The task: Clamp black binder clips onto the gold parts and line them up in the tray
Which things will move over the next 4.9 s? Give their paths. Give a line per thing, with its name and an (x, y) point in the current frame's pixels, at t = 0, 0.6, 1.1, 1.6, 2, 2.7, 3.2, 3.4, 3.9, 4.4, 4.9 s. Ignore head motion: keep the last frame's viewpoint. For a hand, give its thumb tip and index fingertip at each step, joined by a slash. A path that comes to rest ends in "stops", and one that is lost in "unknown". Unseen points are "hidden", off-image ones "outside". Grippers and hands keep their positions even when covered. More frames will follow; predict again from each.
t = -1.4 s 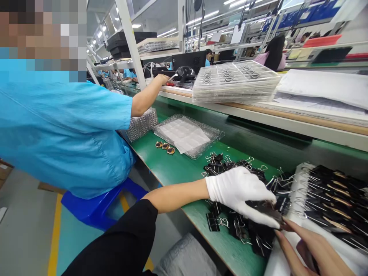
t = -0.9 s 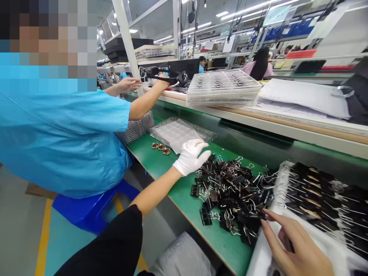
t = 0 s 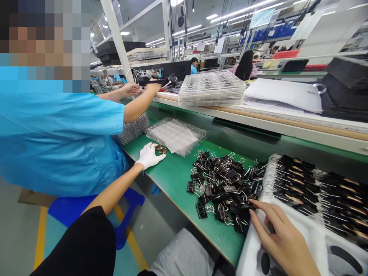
gold octagonal part: (163, 150) (163, 150) (185, 164) (202, 172) (274, 192) (272, 193) (276, 200) (281, 200) (282, 204) (280, 203) (279, 204)
dark round pad: hidden hidden hidden (272, 203) (280, 202) (263, 198) (262, 200) (268, 199) (272, 203) stops
left hand: (163, 155)/(156, 146) (170, 166)/(169, 153) (185, 169)/(185, 159) (202, 178)/(198, 169) (269, 201)/(272, 185) (261, 201)/(270, 187) (262, 213)/(279, 191) (262, 214)/(272, 186) (245, 183)/(224, 178) (248, 189)/(235, 183) (243, 171)/(230, 172)
right hand: (253, 213)/(250, 202) (252, 212)/(249, 201) (253, 210)/(250, 200) (266, 205)/(263, 193) (282, 202)/(281, 193) (268, 211)/(259, 203) (261, 206)/(268, 189) (266, 203)/(269, 191) (270, 203)/(270, 198) stops

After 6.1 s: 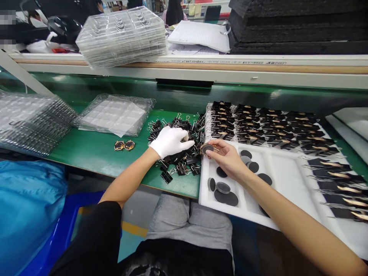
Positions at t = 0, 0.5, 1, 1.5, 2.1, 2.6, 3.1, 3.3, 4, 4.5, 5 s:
gold octagonal part: (207, 150) (208, 152) (205, 158) (203, 161) (218, 142) (218, 143) (222, 140) (219, 143) (209, 153) (207, 156) (216, 150)
dark round pad: (208, 150) (209, 152) (205, 159) (203, 163) (218, 141) (218, 142) (222, 139) (219, 142) (210, 154) (207, 158) (216, 151)
black binder clip: hidden (197, 137) (201, 147) (198, 152) (206, 143) (209, 143) (222, 149) (219, 150) (206, 142) (206, 146) (224, 149)
black binder clip: hidden hidden hidden hidden hidden hidden hidden hidden (198, 146) (198, 148) (206, 147)
left hand: (193, 142)/(183, 142) (194, 132)/(194, 132) (200, 149)/(188, 151) (199, 160)/(180, 156) (202, 148)/(184, 152) (202, 146)/(187, 152) (199, 151)/(186, 153) (196, 145)/(185, 148) (200, 133)/(195, 143) (199, 151)/(183, 151) (199, 145)/(183, 152)
right hand: (206, 151)/(208, 145) (207, 155)/(206, 147) (204, 162)/(205, 155) (202, 166)/(201, 160) (216, 143)/(220, 139) (216, 142)/(218, 140) (221, 137)/(220, 138) (218, 139)/(215, 140) (208, 153)/(204, 152) (205, 157)/(203, 153) (214, 150)/(212, 149)

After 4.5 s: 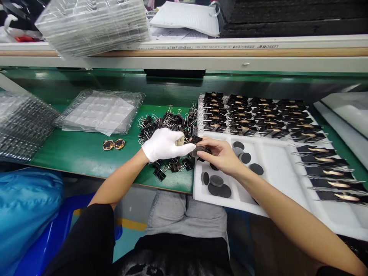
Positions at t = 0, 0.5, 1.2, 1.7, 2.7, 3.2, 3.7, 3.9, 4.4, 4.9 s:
gold octagonal part: (199, 151) (207, 144) (207, 143) (202, 142) (205, 140) (204, 139) (203, 139) (203, 139) (201, 137) (262, 141)
dark round pad: (199, 153) (208, 145) (207, 145) (203, 142) (205, 140) (204, 139) (203, 139) (203, 139) (202, 138) (264, 142)
black binder clip: (197, 141) (215, 143) (215, 143) (213, 143) (214, 141) (214, 141) (213, 140) (213, 140) (213, 138) (282, 144)
black binder clip: (189, 143) (197, 142) (200, 142) (194, 139) (196, 138) (195, 138) (195, 137) (195, 137) (193, 136) (248, 140)
left hand: (190, 146)/(175, 147) (190, 140)/(174, 148) (193, 143)/(185, 147) (192, 133)/(192, 131) (196, 131)/(186, 141) (195, 131)/(188, 140) (194, 129)/(188, 138) stops
right hand: (196, 153)/(195, 148) (205, 145)/(204, 143) (206, 145)/(204, 142) (201, 149)/(210, 123) (201, 148)/(202, 135) (202, 148)/(202, 136) (202, 146)/(201, 135) (201, 148)/(201, 135) (203, 141)/(200, 133) (265, 149)/(262, 127)

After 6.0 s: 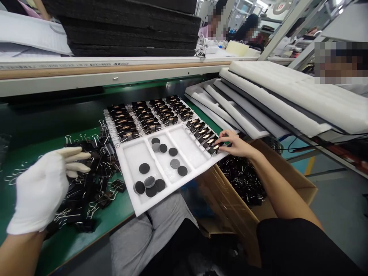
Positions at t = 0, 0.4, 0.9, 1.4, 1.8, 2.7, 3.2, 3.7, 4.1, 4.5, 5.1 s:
gold octagonal part: outside outside outside outside outside (70, 159) (89, 166) (104, 165) (108, 167) (110, 161) (106, 171)
dark round pad: (144, 168) (144, 168) (144, 168) (146, 173) (145, 171) (115, 159) (107, 169) (112, 161) (114, 163) (117, 157) (114, 170)
left hand: (66, 154)/(82, 150) (57, 155)/(69, 147) (4, 217)/outside outside outside (75, 148)/(83, 134) (94, 165)/(102, 147) (111, 165)/(110, 160) (72, 157)/(85, 166) (105, 168)/(90, 176) (95, 163)/(87, 181)
right hand: (217, 148)/(216, 146) (212, 144)/(210, 139) (150, 179)/(142, 174) (149, 175)/(141, 172) (146, 175)/(141, 172) (115, 160)/(114, 158) (106, 172)/(111, 157) (112, 166)/(114, 156) (112, 166)/(115, 161) (115, 159)/(117, 155) (112, 172)/(112, 168)

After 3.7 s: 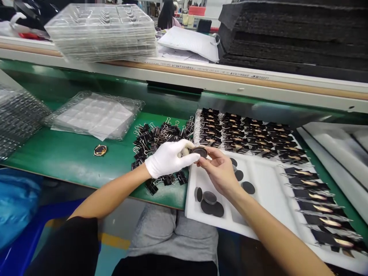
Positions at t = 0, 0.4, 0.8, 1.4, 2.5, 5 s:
gold octagonal part: (197, 153) (199, 157) (202, 153) (202, 162) (201, 164) (253, 158)
dark round pad: (199, 153) (199, 155) (203, 152) (200, 162) (197, 165) (215, 147)
black binder clip: hidden hidden hidden (196, 150) (193, 153) (208, 158)
left hand: (197, 156)/(195, 150) (182, 133)/(180, 144) (183, 152)/(171, 150) (189, 146)/(175, 155) (189, 159)/(171, 161) unknown
right hand: (198, 158)/(201, 149) (198, 157)/(198, 153) (202, 153)/(202, 150) (200, 163)/(197, 158) (197, 168)/(195, 161) (212, 147)/(209, 145)

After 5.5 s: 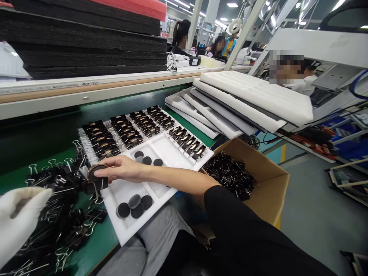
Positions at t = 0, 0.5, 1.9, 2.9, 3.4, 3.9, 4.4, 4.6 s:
gold octagonal part: (98, 173) (92, 192) (95, 190) (100, 183) (107, 188) (109, 192) (105, 188) hidden
dark round pad: (98, 172) (94, 191) (96, 189) (101, 182) (108, 188) (112, 192) hidden hidden
black binder clip: (99, 185) (96, 206) (95, 202) (106, 192) (116, 183) (118, 186) hidden hidden
black binder clip: hidden hidden (84, 193) (80, 192) (91, 197) (101, 198) (95, 195) (91, 196)
right hand: (91, 179)/(92, 174) (92, 208)/(82, 199) (88, 193)/(90, 193) (85, 196)/(96, 190) (101, 200)/(108, 198) (107, 206)/(116, 201) (105, 185)/(108, 187) (104, 187)/(97, 188)

